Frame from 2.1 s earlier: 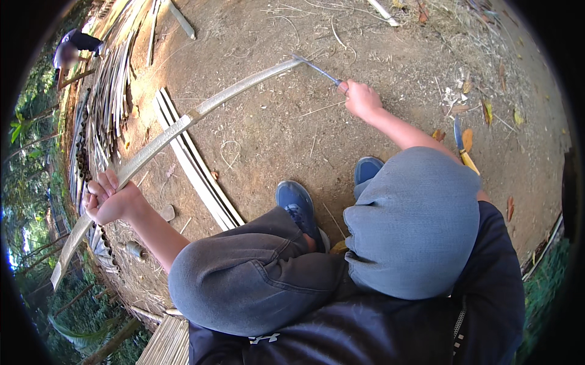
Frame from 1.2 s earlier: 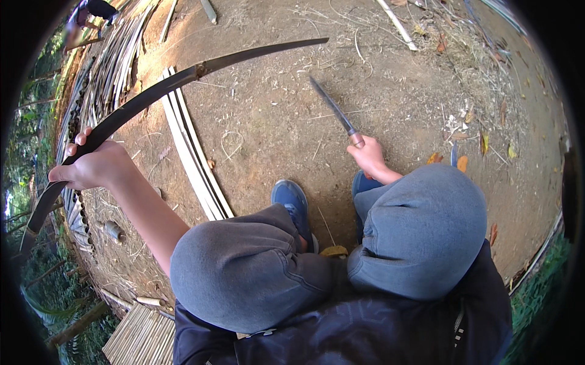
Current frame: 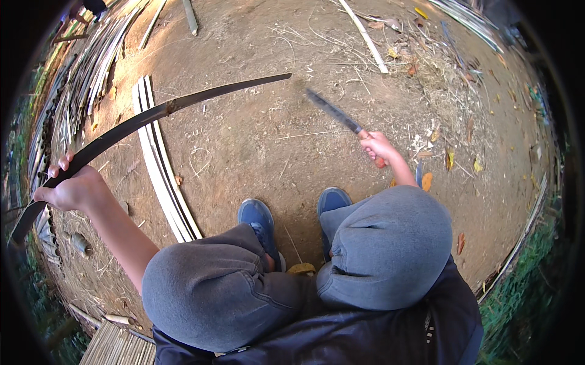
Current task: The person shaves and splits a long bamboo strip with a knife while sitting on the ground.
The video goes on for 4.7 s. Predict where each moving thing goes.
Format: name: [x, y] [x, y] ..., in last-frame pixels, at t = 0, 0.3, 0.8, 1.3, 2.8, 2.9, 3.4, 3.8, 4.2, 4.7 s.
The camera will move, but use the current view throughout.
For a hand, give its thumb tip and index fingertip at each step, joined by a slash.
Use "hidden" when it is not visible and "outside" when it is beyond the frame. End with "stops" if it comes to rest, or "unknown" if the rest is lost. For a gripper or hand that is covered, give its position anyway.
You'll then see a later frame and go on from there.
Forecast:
long dark bamboo strip: [165, 109] [175, 117] [164, 122] [156, 121] [178, 113] [174, 113] [168, 113] [168, 112] [161, 114] [157, 119]
machete with reddish wooden handle: [346, 120] [375, 94] [363, 89] [358, 86] [276, 99] [275, 98] [271, 103] [291, 101] [321, 93] [329, 97]
left hand: [39, 205]/[53, 176] [39, 198]/[55, 172] [36, 170]/[44, 147] [36, 174]/[48, 163] [45, 169]/[65, 176] [43, 168]/[64, 177] [44, 166]/[60, 171] [46, 163]/[59, 169] [49, 162]/[60, 169] [56, 163]/[64, 171]
right hand: [363, 145]/[364, 143] [380, 123]/[383, 122] [369, 113]/[371, 114] [359, 112]/[364, 112] [292, 126]/[293, 122] [295, 126]/[295, 121] [301, 125]/[297, 122] [310, 121]/[309, 120] [333, 111]/[334, 118] [351, 109]/[349, 108]

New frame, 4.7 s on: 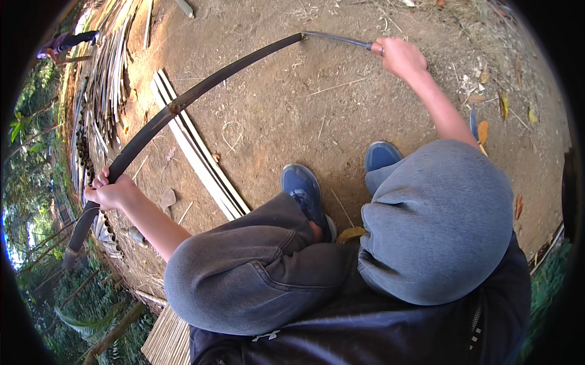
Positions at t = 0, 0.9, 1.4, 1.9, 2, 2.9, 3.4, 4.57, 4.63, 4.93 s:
long dark bamboo strip: [171, 110] [170, 109] [172, 109] [171, 106] [172, 105] [172, 105] [172, 102] [178, 103] stops
machete with reddish wooden handle: [353, 41] [353, 39] [343, 40] [285, 55] [274, 65] [296, 23] [286, 49] [286, 54] [284, 52] [292, 56]
right hand: [381, 51]/[379, 49] [386, 43]/[383, 46] [380, 53]/[375, 49] [322, 83]/[325, 80] [314, 88]/[317, 85] [307, 54]/[311, 54] [313, 67]/[312, 68] [314, 67]/[310, 64] [316, 71]/[313, 68] [320, 74]/[316, 68]

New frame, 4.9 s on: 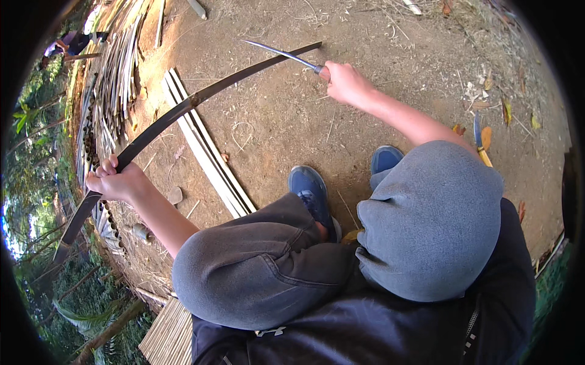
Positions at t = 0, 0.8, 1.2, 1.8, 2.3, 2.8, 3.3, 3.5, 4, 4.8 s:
long dark bamboo strip: [189, 102] [184, 105] [182, 108] [181, 107] [184, 104] [182, 108] [185, 102] [186, 106] [179, 109] [179, 108]
machete with reddish wooden handle: [299, 60] [299, 57] [281, 60] [317, 52] [346, 20] [290, 45] [300, 57] [294, 57] [274, 82] [326, 52]
right hand: [326, 78]/[322, 72] [331, 77]/[326, 73] [321, 72]/[320, 71] [343, 62]/[343, 64] [361, 47]/[363, 48] [324, 68]/[322, 67] [332, 70]/[330, 68] [327, 68]/[326, 66] [326, 93]/[318, 86] [346, 68]/[347, 68]

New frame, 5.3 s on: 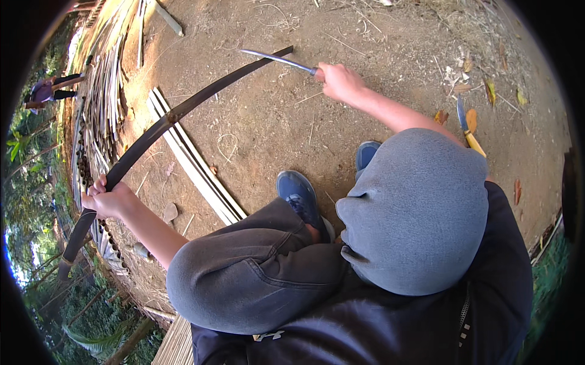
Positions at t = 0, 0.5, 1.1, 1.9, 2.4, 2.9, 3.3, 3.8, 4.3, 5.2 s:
machete with reddish wooden handle: [294, 64] [297, 59] [305, 55] [264, 75] [309, 58] [266, 74] [292, 61] [271, 71] [272, 65] [280, 68]
left hand: [82, 192]/[92, 196] [80, 190]/[87, 194] [83, 190]/[90, 197] [95, 194]/[102, 199] [96, 194]/[102, 199] [95, 196]/[100, 201] [93, 196]/[99, 200] [86, 191]/[100, 199] [86, 191]/[97, 198] [87, 191]/[100, 207]
right hand: [327, 81]/[322, 75] [320, 73]/[319, 72] [322, 72]/[319, 68] [306, 88]/[302, 85] [325, 75]/[325, 75] [306, 87]/[302, 83] [317, 76]/[317, 74] [305, 87]/[304, 87] [305, 82]/[302, 78] [318, 80]/[315, 81]

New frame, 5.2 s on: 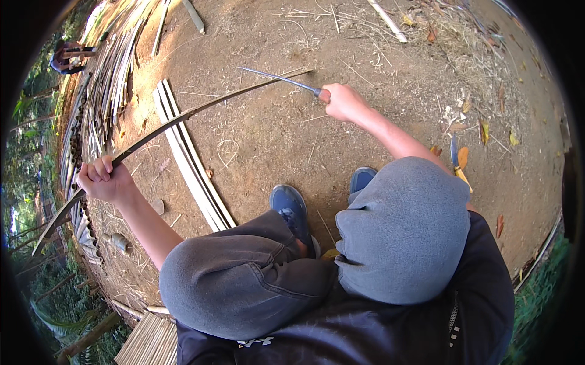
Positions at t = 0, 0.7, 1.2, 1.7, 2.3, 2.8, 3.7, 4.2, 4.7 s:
long dark bamboo strip: [183, 116] [183, 110] [182, 111] [189, 104] [179, 108] [184, 106] [190, 106] [188, 114] [191, 109]
machete with reddish wooden handle: [296, 84] [286, 88] [313, 82] [299, 83] [286, 84] [270, 88] [272, 84] [252, 86] [296, 81]
left hand: [84, 164]/[94, 184] [76, 157]/[86, 179] [76, 157]/[86, 177] [74, 159]/[80, 170] [78, 156]/[84, 168] [74, 156]/[82, 167] [75, 164]/[83, 173] [79, 168]/[85, 177] [73, 160]/[81, 170]
right hand: [329, 102]/[327, 102] [327, 107]/[322, 103] [339, 98]/[336, 96] [322, 107]/[319, 102] [323, 107]/[318, 101] [302, 110]/[302, 106] [304, 112]/[302, 109] [290, 104]/[286, 100] [313, 102]/[313, 100]

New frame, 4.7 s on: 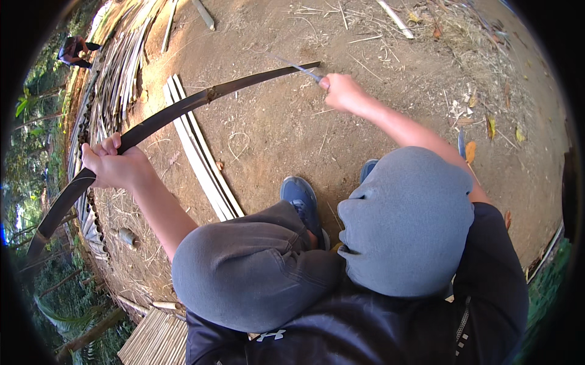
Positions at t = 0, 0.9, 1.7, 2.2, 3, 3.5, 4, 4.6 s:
machete with reddish wooden handle: [309, 73] [286, 75] [285, 73] [316, 64] [325, 73] [333, 73] [333, 69] [325, 77]
left hand: [85, 142]/[91, 153] [92, 148]/[98, 157] [89, 147]/[92, 158] [89, 146]/[96, 156] [94, 148]/[99, 157] [94, 149]/[100, 156] [96, 154]/[106, 164] [96, 150]/[103, 159]
right hand: [325, 94]/[325, 92] [319, 100]/[318, 98] [318, 96]/[315, 94] [332, 88]/[334, 86] [345, 90]/[345, 87] [358, 88]/[359, 89] [344, 94]/[347, 89] [333, 98]/[336, 96]

